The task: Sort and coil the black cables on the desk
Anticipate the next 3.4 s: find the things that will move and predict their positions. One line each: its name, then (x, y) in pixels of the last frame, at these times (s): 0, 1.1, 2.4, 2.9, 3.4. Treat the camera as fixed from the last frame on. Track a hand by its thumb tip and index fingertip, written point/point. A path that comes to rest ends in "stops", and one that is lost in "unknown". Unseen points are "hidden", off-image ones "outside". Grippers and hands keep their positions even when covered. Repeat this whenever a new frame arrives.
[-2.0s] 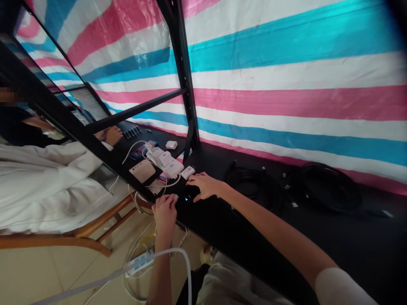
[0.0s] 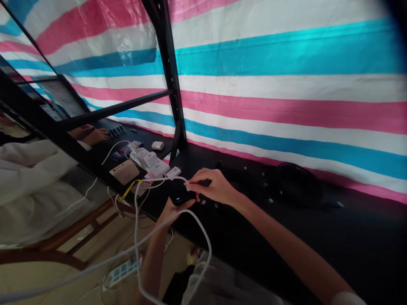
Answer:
black power bank: (181, 194) (182, 194) hidden hidden (198, 222)
white USB cable with yellow tag: (138, 254) (139, 271) (108, 263) (97, 280) (128, 258)
left hand: (196, 200)/(195, 197) (200, 207)/(205, 205) unknown
right hand: (187, 187)/(186, 189) (186, 172)/(183, 181) (212, 237)/(199, 227) (226, 230)/(211, 222) (224, 207)/(212, 197)

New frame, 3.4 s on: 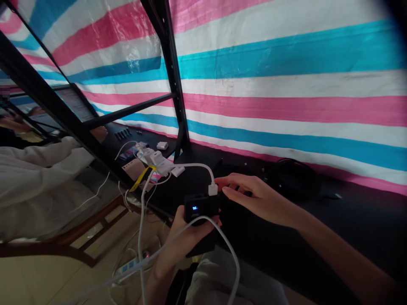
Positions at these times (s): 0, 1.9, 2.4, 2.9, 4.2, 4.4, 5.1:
black power bank: (201, 208) hidden hidden (179, 190) stops
white USB cable with yellow tag: (141, 237) hidden hidden (185, 212) stops
thick black HDMI cable: hidden (238, 176) (238, 176) (238, 176) (249, 158) (290, 154) (307, 224)
right hand: (223, 189)/(212, 183) (339, 244)/(321, 235) (341, 245)/(324, 237) (339, 248)/(323, 241) (263, 164)/(259, 167) (314, 165)/(301, 172) (388, 237)/(359, 236)

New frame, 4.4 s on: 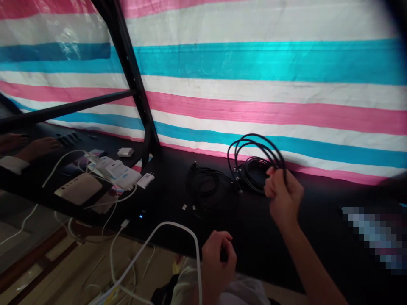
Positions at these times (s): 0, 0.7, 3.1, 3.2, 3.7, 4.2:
thick black HDMI cable: (256, 157) (274, 221) (318, 183) (302, 166) (261, 169) (245, 153)
left hand: (226, 242)/(232, 242) (253, 229)/(253, 224) unknown
right hand: (275, 169)/(266, 176) (331, 227)/(312, 227) outside outside/(400, 179) (327, 177)/(300, 169) (273, 215)/(262, 215)

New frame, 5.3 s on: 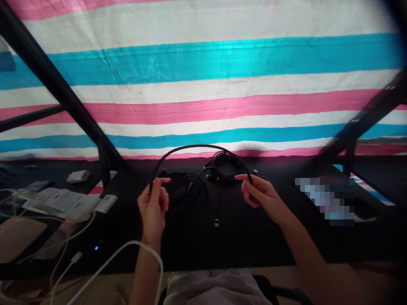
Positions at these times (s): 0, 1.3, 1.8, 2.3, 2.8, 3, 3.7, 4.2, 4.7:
thick black HDMI cable: (200, 147) (193, 162) (179, 154) (205, 188) (211, 179) (215, 172) (217, 164) (235, 168) (213, 177)
left hand: (159, 180)/(169, 183) (145, 186)/(150, 206) (86, 189)/(110, 195) (88, 190)/(104, 199) (143, 190)/(146, 190) (151, 189)/(151, 178) (188, 180)/(190, 194) (199, 183)/(188, 173) (189, 174)/(190, 176)
right hand: (248, 180)/(238, 176) (225, 188)/(217, 189) (242, 186)/(235, 187) (316, 177)/(312, 175) (270, 189)/(259, 173) (265, 197)/(254, 169) (250, 172)/(253, 176) (283, 163)/(277, 180) (232, 173)/(230, 176)

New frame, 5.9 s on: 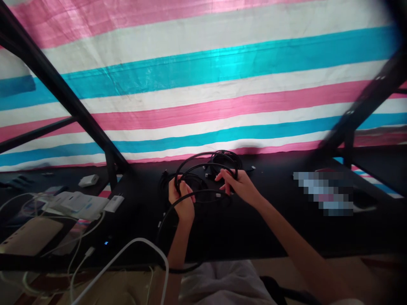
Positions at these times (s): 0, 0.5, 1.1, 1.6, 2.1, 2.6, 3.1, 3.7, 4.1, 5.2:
thick black HDMI cable: (202, 174) (210, 176) (238, 158) (233, 165) (223, 171) (214, 179) (218, 172) (216, 184) (221, 187) hidden
left hand: (184, 180)/(186, 178) (196, 179)/(200, 177) (206, 204)/(211, 209) (199, 200)/(201, 181) (196, 179)/(203, 175) (198, 183)/(205, 178) (199, 183)/(204, 197) (201, 188)/(204, 187) (215, 194)/(206, 180) (191, 204)/(180, 214)
right hand: (223, 171)/(218, 179) (219, 176)/(230, 183) (260, 141)/(267, 159) (242, 158)/(265, 172) (239, 166)/(251, 179) (222, 178)/(214, 173) (242, 162)/(240, 157) (226, 191)/(221, 176) (230, 175)/(242, 192) unknown

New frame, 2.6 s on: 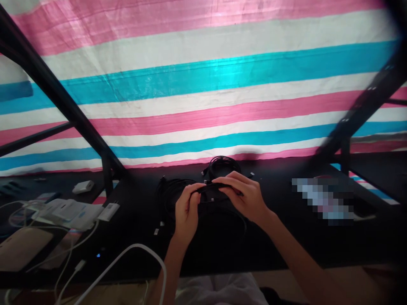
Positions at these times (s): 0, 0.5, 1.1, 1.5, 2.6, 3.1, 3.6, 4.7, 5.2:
thick black HDMI cable: (213, 189) (216, 181) (214, 193) (220, 197) hidden (237, 185) (218, 207) (225, 165) (228, 172)
left hand: (196, 192)/(204, 187) (197, 192)/(202, 207) (199, 197)/(202, 196) (214, 204)/(205, 189) (189, 213)/(177, 224) (195, 207)/(190, 194) (205, 181)/(190, 173) (211, 167)/(208, 170) (208, 168)/(214, 168)
right hand: (221, 188)/(213, 182) (242, 171)/(239, 165) (225, 201)/(220, 186) (229, 184)/(241, 202) unknown

